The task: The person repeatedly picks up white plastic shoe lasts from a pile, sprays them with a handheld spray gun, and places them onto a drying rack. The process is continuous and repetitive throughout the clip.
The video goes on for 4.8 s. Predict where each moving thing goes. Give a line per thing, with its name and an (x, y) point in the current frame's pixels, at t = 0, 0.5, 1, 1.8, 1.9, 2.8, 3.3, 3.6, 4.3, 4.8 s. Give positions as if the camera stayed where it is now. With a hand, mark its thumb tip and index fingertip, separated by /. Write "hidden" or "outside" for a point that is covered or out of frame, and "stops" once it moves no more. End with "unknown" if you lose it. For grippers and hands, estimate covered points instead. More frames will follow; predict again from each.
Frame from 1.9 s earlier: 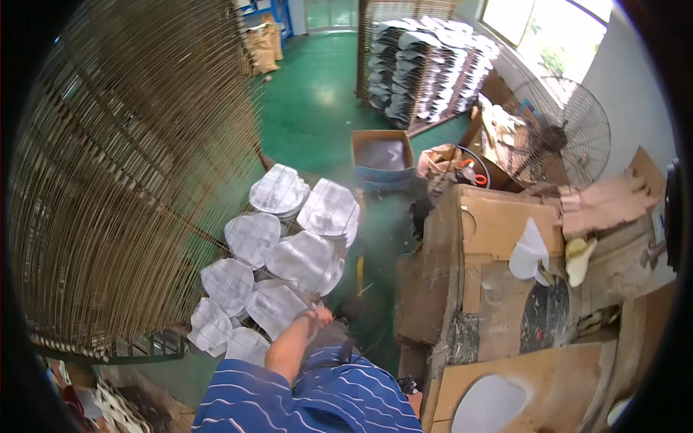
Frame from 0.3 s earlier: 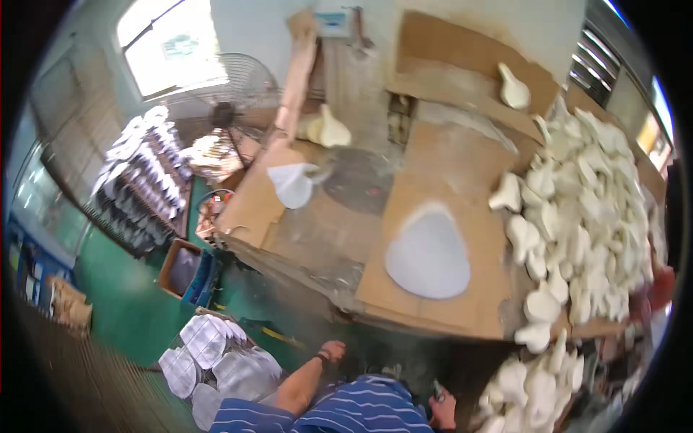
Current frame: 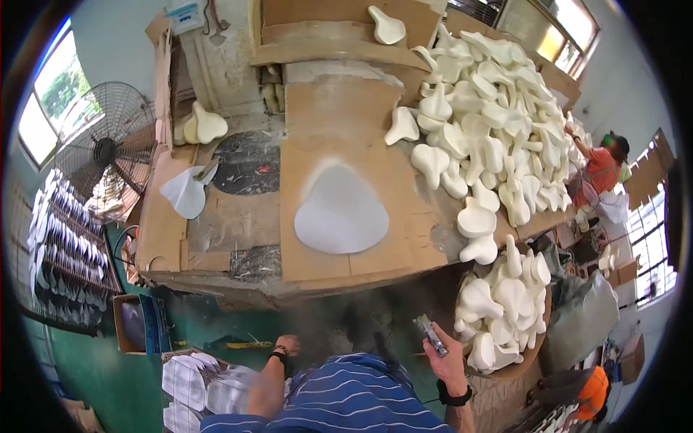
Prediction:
metal spray gun: (431, 336) (435, 322) (443, 296) (446, 287) (445, 292) (471, 286) (447, 273) (443, 280) (446, 295) (457, 289)
left hand: (301, 352)/(301, 353) (298, 321)/(292, 325) (298, 280)/(298, 280) (299, 289)/(299, 283) stops
right hand: (428, 344)/(435, 326) (438, 324)/(434, 309) (444, 311)/(449, 285) (449, 303)/(444, 269) (450, 308)/(443, 275) (467, 297)/(471, 275) (446, 284)/(446, 260) (445, 291)/(444, 262) (449, 306)/(446, 277) (456, 303)/(456, 274)

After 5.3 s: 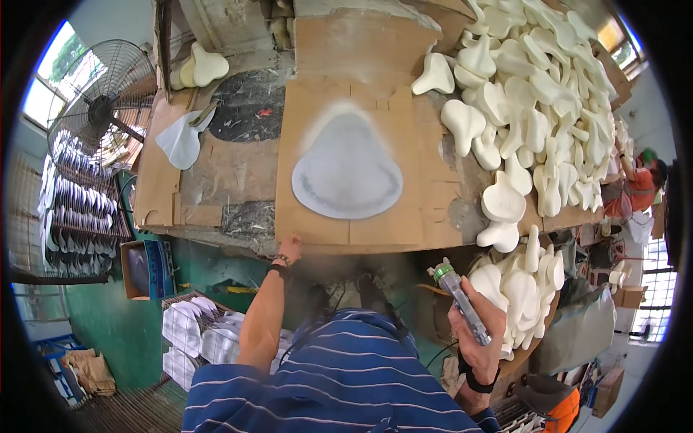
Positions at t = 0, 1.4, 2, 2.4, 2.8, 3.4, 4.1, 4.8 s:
metal spray gun: (460, 302) (436, 331) (448, 299) (444, 280) (440, 259) (379, 257) (252, 311) (223, 323)
grey-white saddle cover: (348, 169) (348, 169) (348, 169) (359, 165) (365, 140) (203, 257) (218, 376) (229, 394)
left hand: (297, 247)/(300, 239) (297, 244)/(300, 238) (306, 211)/(300, 206) (310, 198)/(308, 195) (321, 147)/(326, 134) (211, 303)/(206, 290) (235, 374)/(236, 374) (237, 395)/(235, 392)
right hand: (450, 319)/(461, 283) (426, 344)/(442, 319) (441, 309)/(451, 287) (439, 292)/(448, 266) (436, 271)/(439, 246) (384, 264)/(371, 249) (258, 323)/(258, 314) (230, 332)/(220, 319)

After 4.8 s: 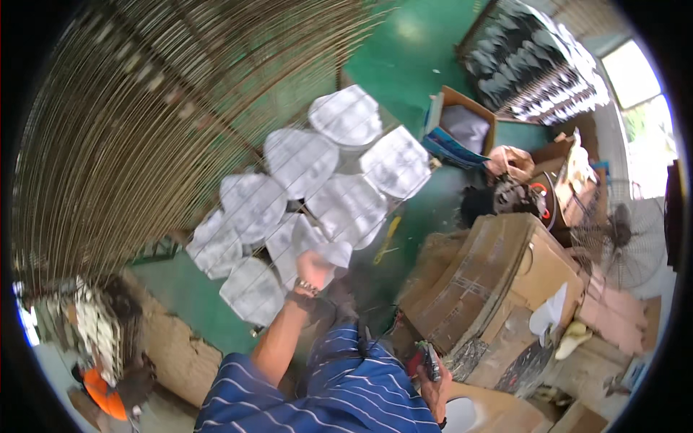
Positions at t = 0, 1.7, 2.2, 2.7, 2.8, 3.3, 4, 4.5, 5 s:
metal spray gun: (429, 362) (483, 274) (447, 342) (424, 397) (413, 413) outside outside outside outside
grey-white saddle cover: (321, 242) (352, 118) stops
left hand: (316, 254)/(321, 251) (361, 182)/(356, 186) (373, 266)/(371, 270) (401, 239)/(398, 238) (473, 253)/(476, 247) unknown
right hand: (420, 370)/(432, 353) (477, 281)/(476, 284) (439, 347)/(450, 336) (415, 404)/(429, 396) (406, 415)/(419, 409) outside outside outside outside

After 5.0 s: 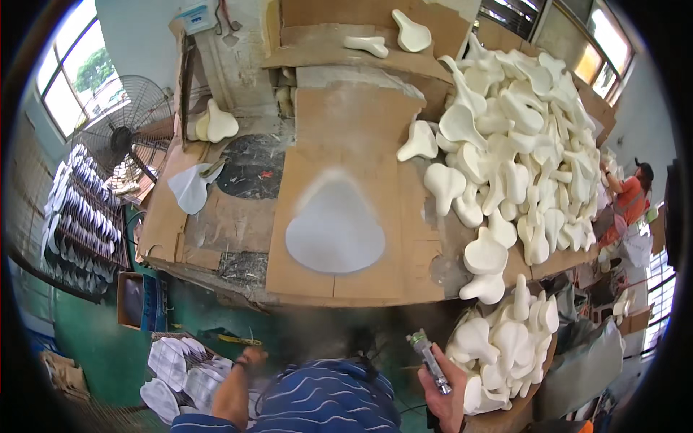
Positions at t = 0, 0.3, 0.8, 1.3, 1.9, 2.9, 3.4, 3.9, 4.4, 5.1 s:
metal spray gun: (429, 362) (423, 342) (413, 344) (412, 347) (423, 331) (415, 325) (425, 316) (403, 335) (447, 348) (411, 323)
left hand: (267, 360)/(263, 354) (268, 369)/(264, 372) (144, 324)/(60, 212) (152, 364)/(27, 197) (167, 295)/(112, 176) (223, 322)/(89, 119) (192, 256)/(170, 201) (260, 356)/(266, 357) (266, 348)/(266, 345) (267, 356)/(266, 354)
right hand: (424, 372)/(434, 348) (421, 353)/(428, 325) (402, 353)/(408, 325) (405, 358)/(413, 333) (418, 342)/(426, 317) (409, 334)/(414, 309) (417, 324)/(427, 301) (401, 350)/(402, 320) (440, 359)/(448, 334) (406, 334)/(411, 304)

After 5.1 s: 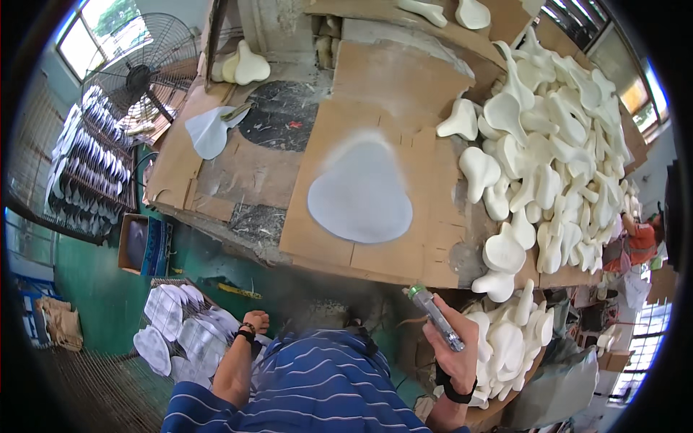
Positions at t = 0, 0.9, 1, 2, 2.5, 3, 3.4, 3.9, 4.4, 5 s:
metal spray gun: (434, 317) (439, 330) (444, 326) (448, 340) (442, 350) (453, 356) (450, 353) (453, 364) (436, 367) (401, 331)
grey-white saddle cover: (361, 195) (361, 195) (361, 195) (361, 195) (361, 195) (361, 195) (362, 194) (359, 190) (361, 184) (315, 197)
left hand: (267, 316)/(265, 313) (273, 313)/(273, 309) (273, 313)/(273, 310) (273, 308)/(275, 306) (276, 298)/(276, 295) (311, 225)/(306, 220) (315, 220)/(309, 212) (314, 209)/(318, 210) (330, 195)/(333, 189) (286, 194)/(288, 169)
right hand: (428, 327)/(438, 298) (437, 343)/(447, 314) (439, 339)/(450, 311) (438, 354)/(453, 325) (433, 361)/(448, 337) (442, 366)/(459, 342) (438, 364)/(457, 338) (439, 373)/(460, 348) (427, 379)/(445, 352) (397, 344)/(400, 317)

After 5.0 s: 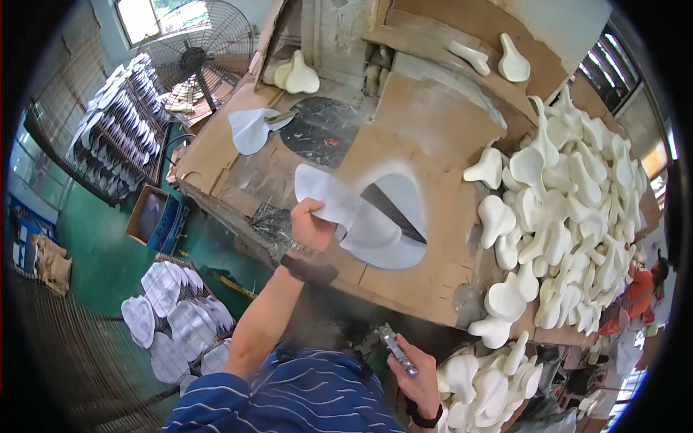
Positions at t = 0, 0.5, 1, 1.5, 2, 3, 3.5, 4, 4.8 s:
metal spray gun: (397, 351) (391, 347) (396, 342) (375, 338) (316, 329) (213, 310) (291, 319) (416, 340) (453, 363)
grey-white saddle cover: (344, 211) (367, 169) (342, 157) (251, 315) (201, 359) (164, 365) (164, 365) (164, 365) hidden
left hand: (319, 202)/(325, 180) (335, 152)/(343, 132) (279, 172)/(294, 137) (233, 328)/(232, 310) (195, 375)/(189, 365) (201, 341)/(205, 343) (255, 323)/(253, 319) (323, 280)/(327, 272) (342, 272)/(343, 272)
right hand: (391, 362)/(400, 337) (388, 357)/(396, 334) (391, 353)/(400, 331) (372, 351)/(368, 330) (317, 339)/(310, 321) (213, 317)/(215, 309) (292, 331)/(290, 315) (416, 357)/(423, 339) (443, 373)/(461, 351)

